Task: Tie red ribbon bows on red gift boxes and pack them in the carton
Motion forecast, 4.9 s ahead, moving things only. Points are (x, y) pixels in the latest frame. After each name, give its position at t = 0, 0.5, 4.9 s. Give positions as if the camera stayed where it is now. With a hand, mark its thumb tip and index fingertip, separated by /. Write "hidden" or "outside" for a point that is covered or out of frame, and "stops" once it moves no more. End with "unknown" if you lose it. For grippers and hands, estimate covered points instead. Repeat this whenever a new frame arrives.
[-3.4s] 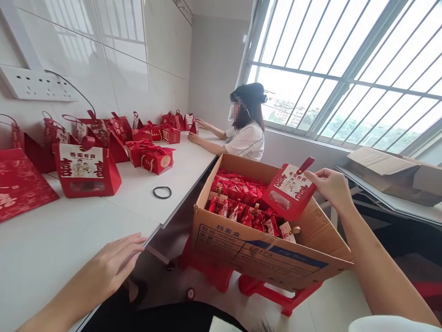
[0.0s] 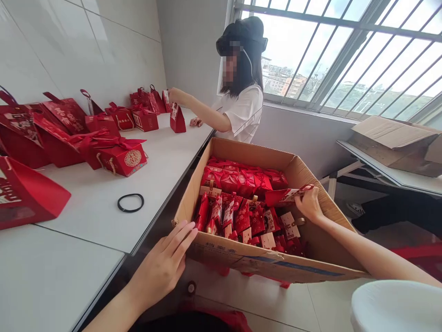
right hand: (296, 193)/(298, 191) (294, 202)/(293, 199) (212, 179)/(220, 161)

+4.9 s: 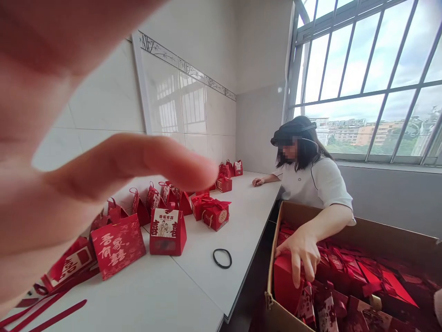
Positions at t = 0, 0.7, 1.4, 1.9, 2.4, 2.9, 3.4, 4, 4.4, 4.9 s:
red gift box with wedding couple card: (167, 231) (167, 231) (166, 240) (168, 230) (161, 224) (150, 223) (144, 222) (143, 221) (151, 224) (145, 218)
right hand: (307, 248)/(307, 228) (192, 266)/(193, 271) (173, 238)/(181, 230) (169, 238)/(180, 228) (164, 232)/(173, 222) (146, 232)/(160, 222) (141, 234)/(154, 225) (144, 234)/(157, 226) (149, 235)/(160, 226) (143, 227)/(153, 220)

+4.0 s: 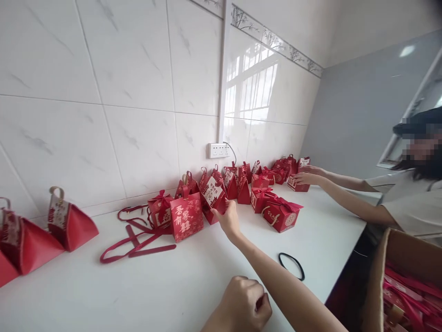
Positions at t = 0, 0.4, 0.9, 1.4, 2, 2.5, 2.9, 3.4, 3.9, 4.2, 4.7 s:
red gift box with ribbon bow: (261, 198) (261, 198) (261, 198) (261, 198) (261, 198) (264, 198) (266, 191) (206, 214) (180, 253) (185, 254) (186, 256)
left hand: (260, 300)/(254, 306) (261, 300)/(254, 306) (261, 306)/(255, 308) (259, 293)/(254, 305) (256, 283)/(253, 302) (256, 282)/(254, 302) (257, 285)/(252, 298) (198, 257)/(196, 248) (178, 262)/(160, 236) (183, 264)/(168, 238) (172, 259)/(161, 256)
right hand: (215, 208)/(224, 204) (217, 209)/(225, 204) (210, 201)/(218, 197) (227, 205)/(229, 192) (283, 215)/(291, 209) (255, 198)/(266, 188) (260, 188)/(272, 182) (204, 229)/(218, 197) (189, 267)/(196, 236) (197, 243)/(204, 241) (198, 248)/(205, 249)

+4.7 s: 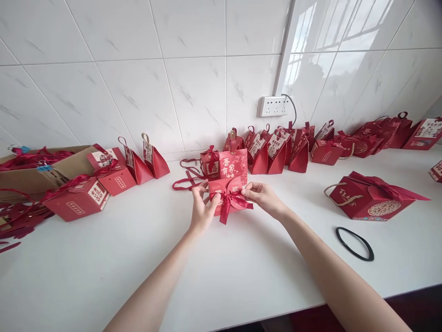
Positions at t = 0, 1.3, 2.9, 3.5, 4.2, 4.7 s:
red gift box with ribbon bow: (229, 196) (233, 197) (236, 185) (256, 175) (282, 174) outside
left hand: (218, 194)/(209, 190) (218, 190)/(211, 202) (227, 197)/(221, 181) (246, 224)/(249, 199) (229, 209)/(232, 187) (277, 244)/(291, 242)
right hand: (241, 190)/(246, 194) (247, 188)/(254, 197) (256, 171)/(252, 168) (262, 177)/(248, 173) (281, 203)/(322, 174) unknown

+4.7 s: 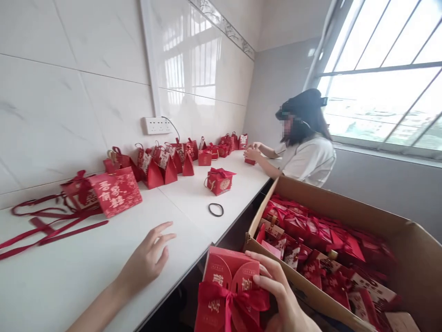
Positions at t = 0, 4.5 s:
left hand: (164, 245)/(176, 236) (239, 256)/(253, 235)
right hand: outside/(253, 276) (272, 198)/(274, 198)

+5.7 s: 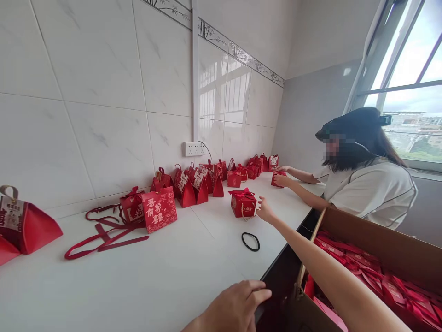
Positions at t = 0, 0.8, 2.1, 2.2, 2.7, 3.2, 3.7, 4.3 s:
red gift box with bow and gold rope handle: (243, 204) (209, 215) (199, 251) (197, 247) (204, 260) (201, 248) (202, 252) (204, 262)
left hand: (248, 316)/(270, 291) (223, 312)/(237, 298) (190, 249)/(183, 254) (191, 249)/(183, 255) (192, 256)/(184, 261) (187, 244)/(181, 255) (186, 246)/(178, 260) (186, 257)/(178, 273)
right hand: (252, 209)/(256, 195) (224, 226)/(213, 200) (226, 248)/(220, 223) (234, 231)/(220, 230) (209, 223)/(222, 240) (222, 240)/(223, 251) (223, 244)/(223, 253) (233, 266)/(233, 235)

